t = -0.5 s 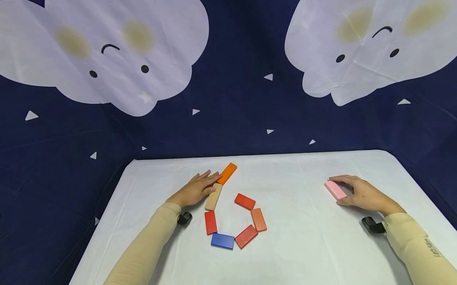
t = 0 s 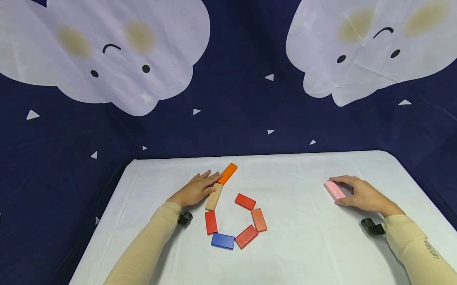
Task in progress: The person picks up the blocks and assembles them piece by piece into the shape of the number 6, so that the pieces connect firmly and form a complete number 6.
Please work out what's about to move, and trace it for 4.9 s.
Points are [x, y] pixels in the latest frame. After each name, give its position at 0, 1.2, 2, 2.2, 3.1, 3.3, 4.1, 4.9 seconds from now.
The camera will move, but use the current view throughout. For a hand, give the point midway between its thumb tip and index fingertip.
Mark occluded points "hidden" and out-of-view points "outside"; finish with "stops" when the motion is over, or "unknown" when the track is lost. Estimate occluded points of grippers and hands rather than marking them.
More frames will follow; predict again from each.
pink block: [334, 190] [311, 190] [291, 192] [286, 193] [265, 197] [260, 198] [239, 202] [228, 204]
right hand: [333, 192] [310, 191] [291, 194] [286, 194] [264, 199] [258, 200] [238, 203] [226, 207]

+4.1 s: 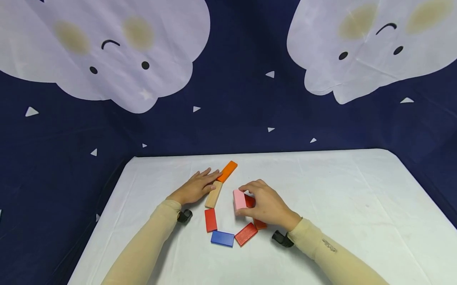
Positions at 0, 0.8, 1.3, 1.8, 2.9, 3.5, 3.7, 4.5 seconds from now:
pink block: [239, 200] [228, 202] stops
right hand: [238, 201] [226, 205] [224, 207] [224, 207] [226, 204] [230, 202] [235, 200] unknown

